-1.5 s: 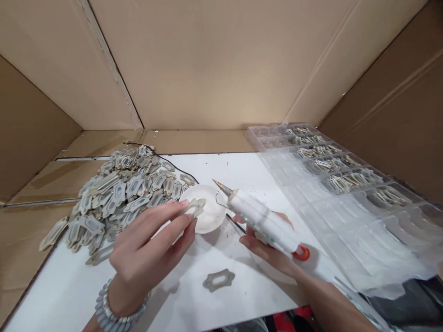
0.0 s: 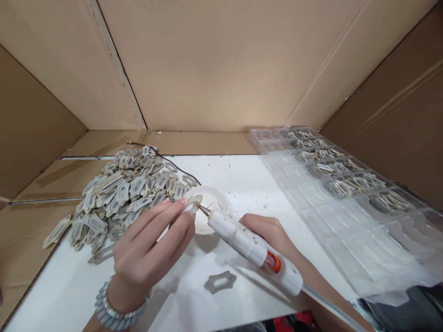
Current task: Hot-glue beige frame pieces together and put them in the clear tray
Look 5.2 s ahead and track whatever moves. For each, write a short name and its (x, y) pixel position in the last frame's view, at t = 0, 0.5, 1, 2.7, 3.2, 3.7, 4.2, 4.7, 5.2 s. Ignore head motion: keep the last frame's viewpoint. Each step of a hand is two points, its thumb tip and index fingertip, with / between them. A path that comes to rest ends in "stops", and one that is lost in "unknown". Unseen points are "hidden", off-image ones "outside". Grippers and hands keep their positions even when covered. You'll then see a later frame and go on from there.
white hot glue gun: (252, 247) (251, 246) (250, 247) (265, 206) (266, 206) (267, 206) (277, 228) (251, 243) (249, 241)
beige frame piece: (220, 282) (220, 282) (220, 282) (220, 282) (220, 282) (223, 273) (186, 203) stops
right hand: (244, 245)/(250, 248) (245, 245)/(250, 247) (244, 242)/(248, 247) (242, 213)/(247, 214) (243, 211)/(249, 215) (244, 212)/(250, 216) (248, 228)/(252, 233) (243, 242)/(241, 244) (246, 242)/(259, 244)

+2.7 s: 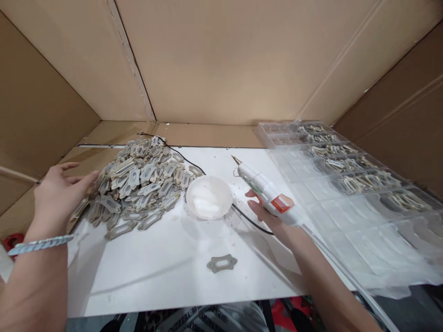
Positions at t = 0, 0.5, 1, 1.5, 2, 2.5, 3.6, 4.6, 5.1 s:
white hot glue gun: (269, 195) (269, 195) (271, 195) (278, 214) (253, 228) (250, 226) (250, 223) (280, 193) (285, 190)
beige frame piece: (222, 264) (222, 264) (225, 254) (193, 185) (195, 186) (194, 187) (193, 187) (223, 208) (242, 221)
right hand: (246, 200)/(250, 203) (246, 199)/(252, 203) (247, 199)/(253, 204) (250, 214)/(253, 218) (245, 226)/(242, 228) (247, 227)/(260, 228) (247, 224)/(255, 229) (244, 211)/(252, 205) (257, 224)/(257, 207)

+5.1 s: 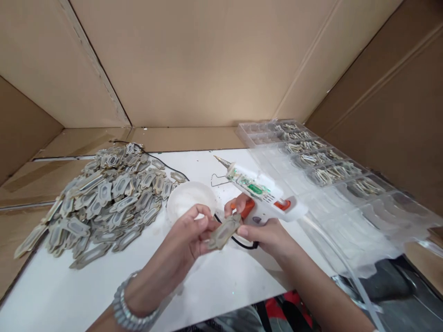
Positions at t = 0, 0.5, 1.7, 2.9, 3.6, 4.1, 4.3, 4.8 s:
white hot glue gun: (263, 194) (259, 197) (265, 203) (235, 234) (234, 234) (234, 232) stops
beige frame piece: (224, 231) (227, 258) (196, 209) (177, 195) stops
left hand: (215, 221)/(209, 220) (221, 249)/(232, 235) (193, 217)/(198, 217) (175, 208)/(180, 210) (175, 208)/(182, 210) (176, 206)/(177, 209) stops
right hand: (238, 233)/(238, 214) (245, 248)/(239, 221) (228, 218)/(231, 213) (230, 234)/(232, 237) (231, 233)/(237, 237) (230, 232)/(238, 236) (230, 233)/(239, 236) (227, 232)/(240, 236)

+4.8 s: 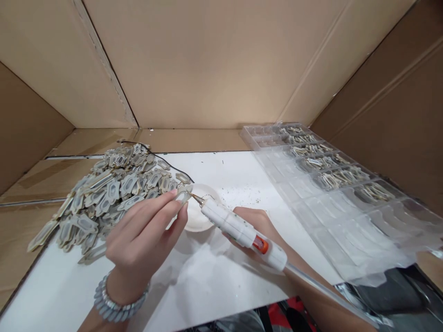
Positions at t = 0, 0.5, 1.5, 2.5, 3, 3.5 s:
white hot glue gun: (241, 231) (251, 205) (256, 188) (258, 144) (255, 145) (252, 145)
beige frame piece: (182, 195) (172, 197) (149, 149) hidden hidden hidden
left hand: (180, 205)/(181, 207) (169, 203)/(167, 205) (154, 157)/(141, 150) (365, 147)/(347, 163) (355, 175)/(353, 166) (336, 175)/(336, 168)
right hand: (231, 233)/(245, 237) (228, 217)/(239, 223) (240, 208)/(241, 209) (254, 173)/(255, 184) unknown

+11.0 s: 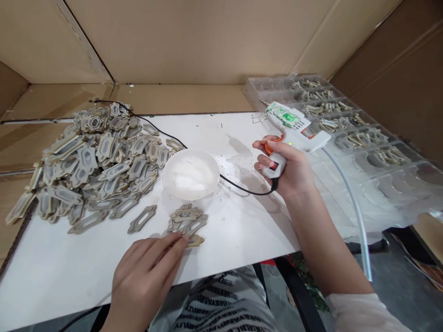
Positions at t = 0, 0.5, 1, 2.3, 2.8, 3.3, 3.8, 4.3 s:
bunch of beige frame pieces: (187, 219) (186, 219) (174, 221) (192, 231) stops
beige frame piece: (192, 242) (203, 239) stops
left hand: (174, 252)/(190, 241) (181, 250)/(194, 231) (156, 234)/(155, 219) (191, 191)/(202, 182) (201, 170)/(199, 180) (203, 170)/(203, 178) (189, 149)/(183, 151) (186, 150)/(179, 152)

